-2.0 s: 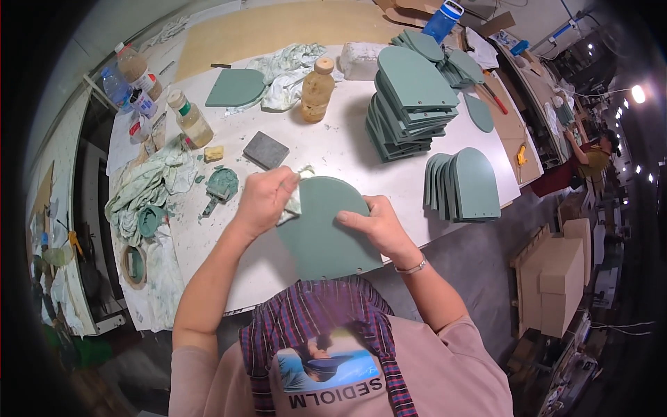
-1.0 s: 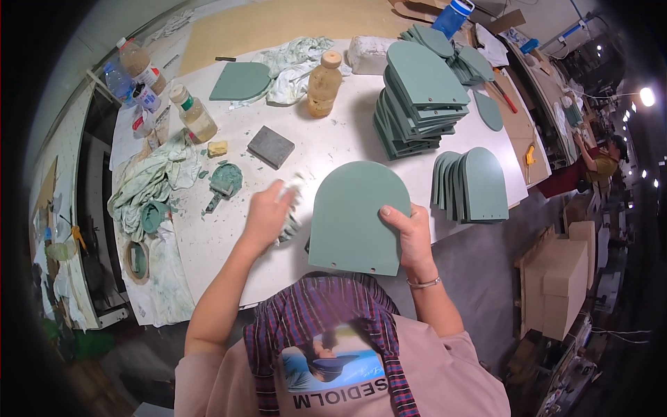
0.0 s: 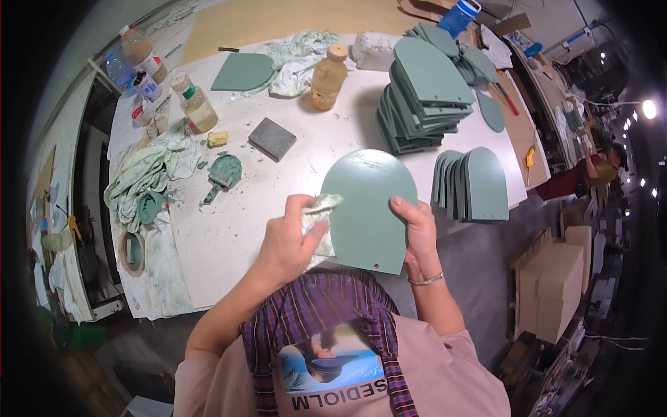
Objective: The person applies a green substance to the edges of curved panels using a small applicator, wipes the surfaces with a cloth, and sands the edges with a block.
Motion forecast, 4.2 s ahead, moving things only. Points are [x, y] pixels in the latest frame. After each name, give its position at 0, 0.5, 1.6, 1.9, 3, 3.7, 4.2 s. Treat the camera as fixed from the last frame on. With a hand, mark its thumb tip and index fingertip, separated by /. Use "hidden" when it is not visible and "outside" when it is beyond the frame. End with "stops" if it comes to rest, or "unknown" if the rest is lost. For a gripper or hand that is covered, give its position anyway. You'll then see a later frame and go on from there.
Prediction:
green arched panel: [367, 213] [343, 226] [331, 229] [334, 230] [358, 224] [364, 220] [374, 198]
green-stained white wiping cloth: [320, 222] [278, 167] [319, 169] [295, 188] [275, 221] [266, 248] [266, 248]
left hand: [322, 218]/[312, 195] [282, 158]/[272, 140] [320, 170]/[319, 164] [299, 180]/[299, 178] [272, 213]/[271, 211] [403, 303]/[412, 282] [414, 262]/[419, 240]
right hand: [397, 196]/[383, 189] [371, 208]/[358, 206] [338, 225]/[340, 218] [347, 233]/[347, 224] [386, 221]/[373, 210] [386, 217]/[378, 207] [390, 213]/[383, 205]

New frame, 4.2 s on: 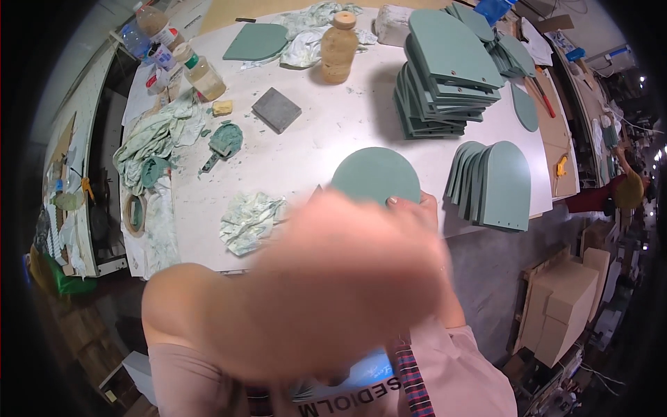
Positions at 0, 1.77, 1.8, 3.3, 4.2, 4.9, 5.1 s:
green arched panel: [375, 182] [383, 178] [384, 180] [389, 187] [371, 188] [372, 174] [365, 177]
green-stained white wiping cloth: [251, 222] [312, 129] [311, 129] [356, 138] [343, 116] [315, 159] [318, 145]
left hand: [384, 265]/[392, 240] [287, 103]/[310, 102] [289, 103]/[313, 102] [372, 169]/[391, 157] [355, 128]/[359, 115] [312, 152]/[313, 149] [334, 151]/[331, 145]
right hand: [390, 201]/[385, 192] [399, 173]/[392, 168] [399, 174]/[392, 168] [397, 174]/[388, 169] [394, 166]/[379, 177] [394, 166]/[382, 168] [391, 169]/[377, 169]

